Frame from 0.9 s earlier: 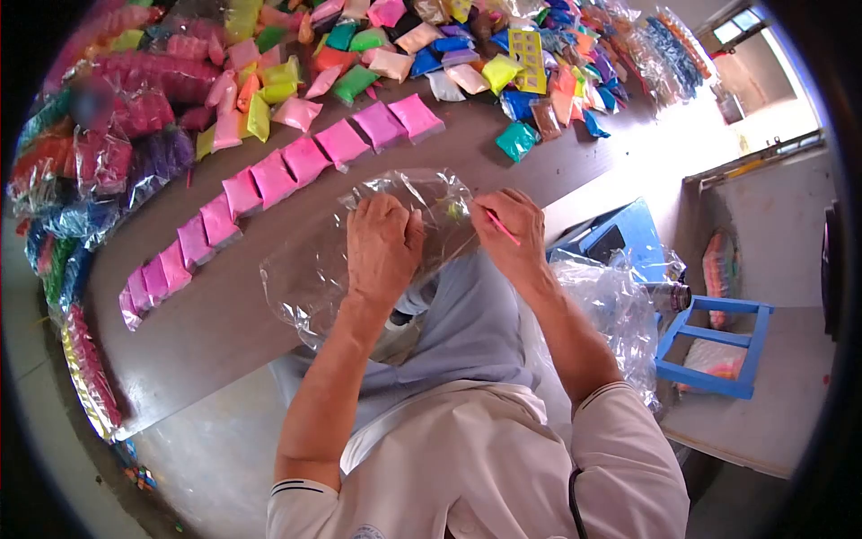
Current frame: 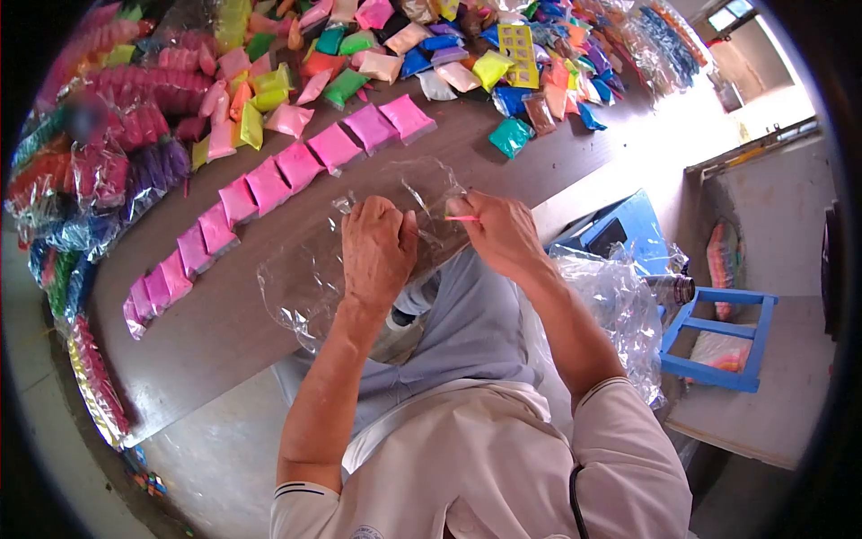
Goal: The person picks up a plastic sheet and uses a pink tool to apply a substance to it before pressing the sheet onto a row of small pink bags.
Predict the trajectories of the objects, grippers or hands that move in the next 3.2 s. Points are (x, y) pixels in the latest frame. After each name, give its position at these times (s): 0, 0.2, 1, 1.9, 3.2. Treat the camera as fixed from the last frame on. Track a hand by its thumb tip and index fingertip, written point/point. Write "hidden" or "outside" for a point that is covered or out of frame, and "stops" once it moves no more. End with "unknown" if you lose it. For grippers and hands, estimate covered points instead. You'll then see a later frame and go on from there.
pink stick tool: (465, 218) (433, 218) (433, 213) (448, 204) (534, 174)
right hand: (457, 208)/(472, 216) (448, 212)/(460, 215) (450, 212)/(457, 200) (452, 212)/(468, 211) (513, 183)/(506, 199)

